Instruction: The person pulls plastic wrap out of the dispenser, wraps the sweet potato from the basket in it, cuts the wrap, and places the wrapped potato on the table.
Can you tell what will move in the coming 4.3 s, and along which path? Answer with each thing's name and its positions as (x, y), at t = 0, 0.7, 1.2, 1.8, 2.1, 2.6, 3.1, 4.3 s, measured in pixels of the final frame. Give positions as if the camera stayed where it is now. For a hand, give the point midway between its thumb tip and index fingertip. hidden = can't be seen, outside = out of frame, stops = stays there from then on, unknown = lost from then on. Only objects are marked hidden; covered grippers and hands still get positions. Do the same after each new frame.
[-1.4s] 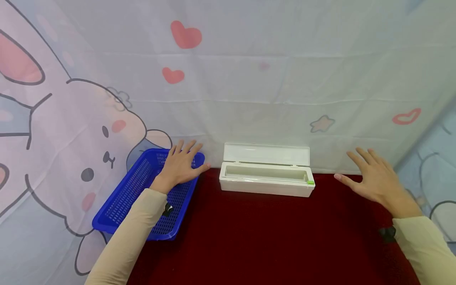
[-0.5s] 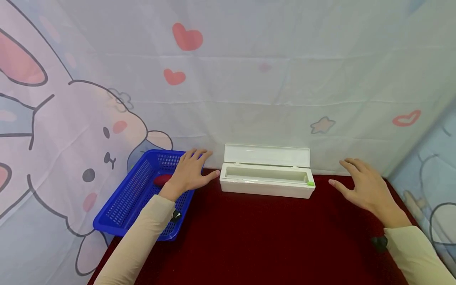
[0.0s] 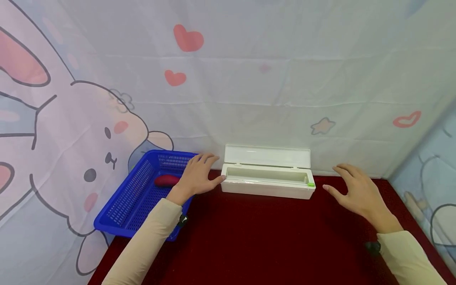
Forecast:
left hand: (221, 166) (224, 172) (226, 176) stops
right hand: (321, 176) (312, 182) (308, 184) (304, 185) (302, 186) stops

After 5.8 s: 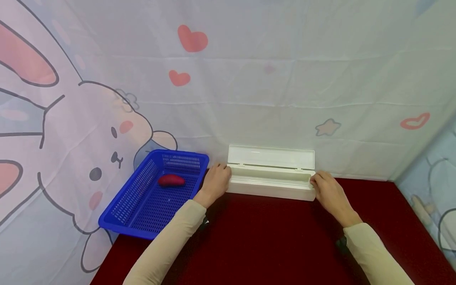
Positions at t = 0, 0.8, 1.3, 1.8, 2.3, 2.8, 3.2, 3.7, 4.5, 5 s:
clear plastic wrap sheet: (271, 179) (271, 177) (271, 175) (271, 174) (271, 174) (271, 172) (271, 172) (271, 170) (272, 166) (272, 166)
left hand: (228, 173) (227, 170) (227, 168) (228, 165) (227, 163) (227, 161) (227, 160) (226, 159) (227, 157) (228, 155)
right hand: (306, 180) (306, 177) (307, 174) (307, 172) (307, 169) (307, 167) (307, 166) (307, 165) (306, 162) (307, 160)

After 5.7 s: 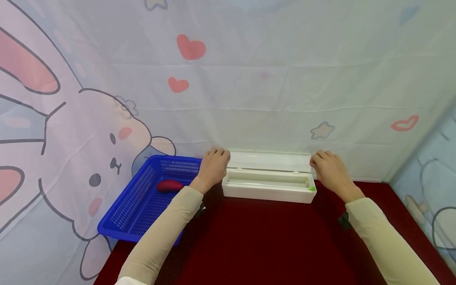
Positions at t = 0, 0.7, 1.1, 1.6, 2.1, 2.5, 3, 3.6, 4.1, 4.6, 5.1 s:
left hand: (226, 159) (226, 158) (226, 156) (227, 154) (227, 152) (226, 152) (226, 152) (225, 150) (226, 148) stops
right hand: (305, 163) (305, 163) (305, 161) (305, 158) (306, 156) (307, 155) (307, 156) (309, 154) (309, 152) stops

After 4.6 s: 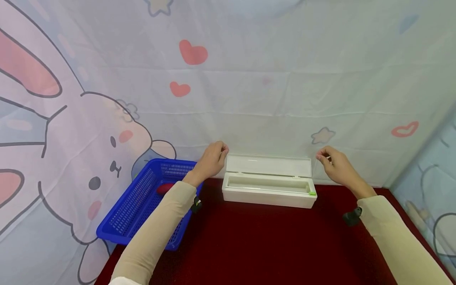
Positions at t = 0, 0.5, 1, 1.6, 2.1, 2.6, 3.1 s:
left hand: (226, 150) (226, 149) (225, 148) (226, 146) (225, 144) (225, 143) (225, 140)
right hand: (310, 156) (311, 154) (311, 152) (312, 150) (313, 149) (313, 148) (314, 145)

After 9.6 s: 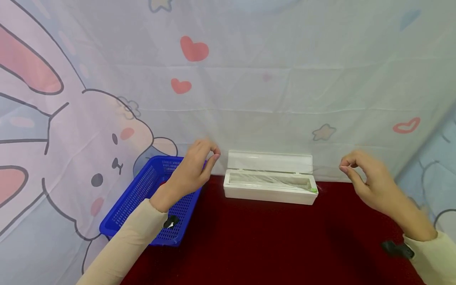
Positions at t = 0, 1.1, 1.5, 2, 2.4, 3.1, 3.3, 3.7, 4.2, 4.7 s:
clear plastic wrap sheet: (276, 173) (275, 188) (275, 196) (274, 203) (273, 206) (271, 209) (270, 211) (270, 214) (270, 221) (269, 226)
left hand: (218, 155) (218, 179) (218, 187) (217, 195) (218, 202) (217, 214) (218, 218) (218, 223) (219, 231) (219, 238)
right hand: (333, 167) (334, 189) (334, 198) (331, 210) (329, 216) (326, 225) (324, 227) (322, 235) (319, 243) (315, 250)

